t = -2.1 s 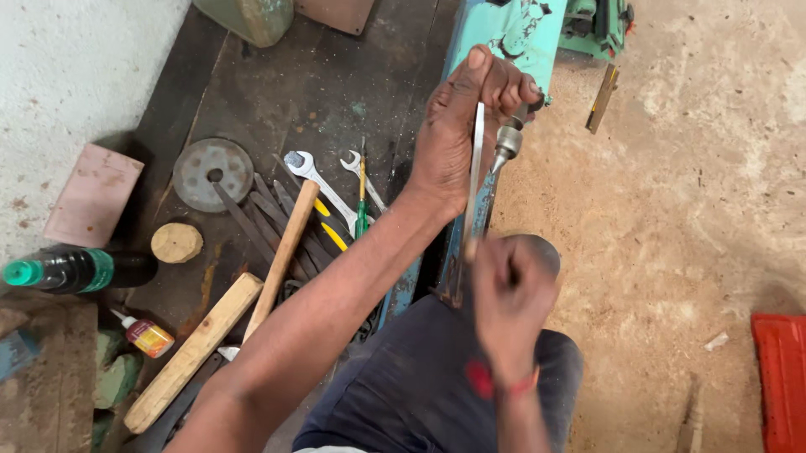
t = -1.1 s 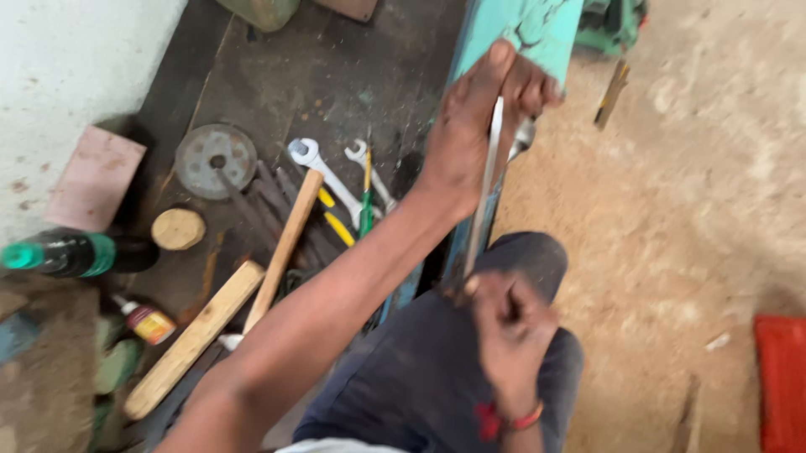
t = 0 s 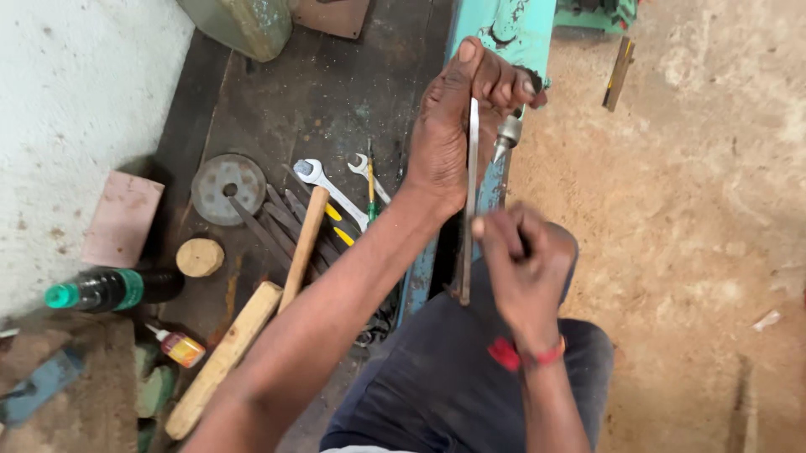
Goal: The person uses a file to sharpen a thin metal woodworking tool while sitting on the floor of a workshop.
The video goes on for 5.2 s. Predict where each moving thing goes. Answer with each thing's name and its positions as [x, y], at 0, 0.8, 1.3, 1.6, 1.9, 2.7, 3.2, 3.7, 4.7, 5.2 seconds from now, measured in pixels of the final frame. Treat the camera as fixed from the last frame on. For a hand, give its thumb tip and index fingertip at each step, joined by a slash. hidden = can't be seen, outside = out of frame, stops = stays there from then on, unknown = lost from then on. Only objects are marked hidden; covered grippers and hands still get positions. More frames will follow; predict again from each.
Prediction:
thin metal tool with hooked end: [471, 195] [491, 201] [498, 206] [502, 210] [490, 200] [491, 167] [499, 175] [501, 167] [479, 170] [473, 175]
small reddish-brown sandpaper piece: [502, 232] [514, 210] [520, 208] [522, 250] [511, 299] [522, 223] [515, 262] [510, 273] [509, 223] [486, 276]
left hand: [459, 50]/[474, 92] [486, 55]/[495, 101] [488, 55]/[492, 107] [502, 57]/[505, 111] [476, 56]/[502, 100] [482, 27]/[503, 59] [513, 28]/[520, 79] [511, 27]/[506, 82] [486, 34]/[490, 83] [484, 36]/[479, 85]
right hand: [483, 225]/[509, 255] [499, 210]/[506, 218] [504, 212]/[512, 220] [504, 244]/[523, 276] [498, 280]/[515, 309] [507, 211]/[504, 220] [497, 254]/[500, 256] [500, 257]/[494, 266] [500, 221]/[499, 230] [465, 262]/[472, 268]

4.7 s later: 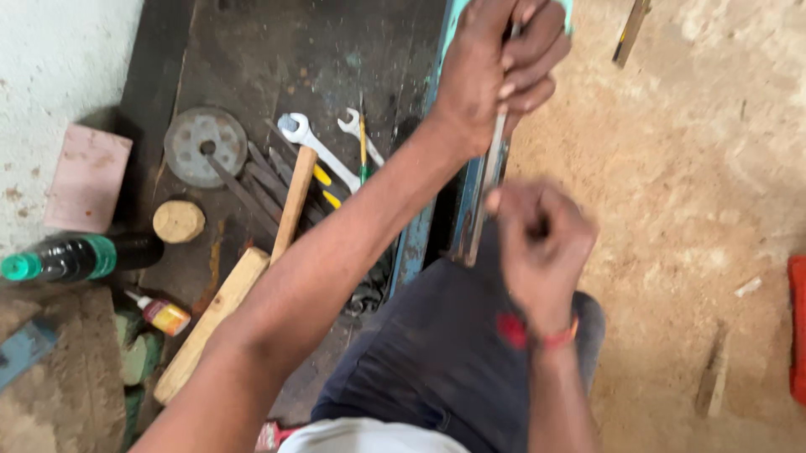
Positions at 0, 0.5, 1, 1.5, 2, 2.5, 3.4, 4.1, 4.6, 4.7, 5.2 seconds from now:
thin metal tool with hooked end: [495, 145] [486, 150] [490, 143] [486, 149] [481, 151] [486, 152] [481, 165] [491, 161] [485, 161] [481, 169] [487, 167]
small reddish-brown sandpaper piece: [520, 204] [494, 263] [498, 237] [513, 197] [505, 205] [498, 258] [490, 271] [523, 175] [518, 202] [500, 273] [490, 280]
left hand: outside/[517, 39] outside/[503, 41] outside/[505, 55] outside/[514, 39] outside/[507, 35] outside/[506, 38] outside/[512, 45] outside/[510, 46] outside/[498, 50] outside/[495, 59] outside/[504, 60]
right hand: [510, 201]/[508, 211] [472, 247]/[479, 254] [486, 222]/[499, 247] [496, 186]/[505, 200] [493, 194]/[499, 211] [485, 245]/[483, 248] [482, 239]/[476, 237] [507, 167]/[514, 170] [505, 190]/[508, 197] [492, 247]/[489, 251] [483, 249]/[479, 247]

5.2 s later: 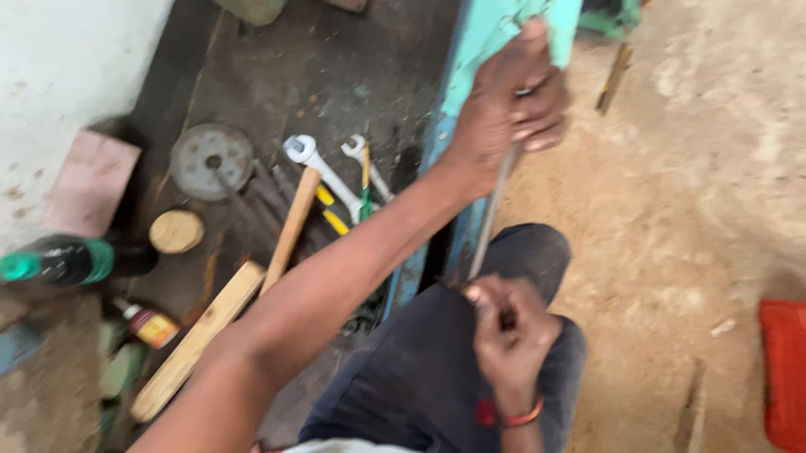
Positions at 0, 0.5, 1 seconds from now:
thin metal tool with hooked end: [499, 191] [493, 208] [505, 211]
small reddish-brown sandpaper piece: [495, 298] [529, 223] [495, 277]
left hand: [526, 38]/[516, 99] [538, 58]/[520, 118] [569, 62]/[558, 124]
right hand: [488, 268]/[485, 267] [550, 203]/[532, 209] [482, 274]/[486, 293]

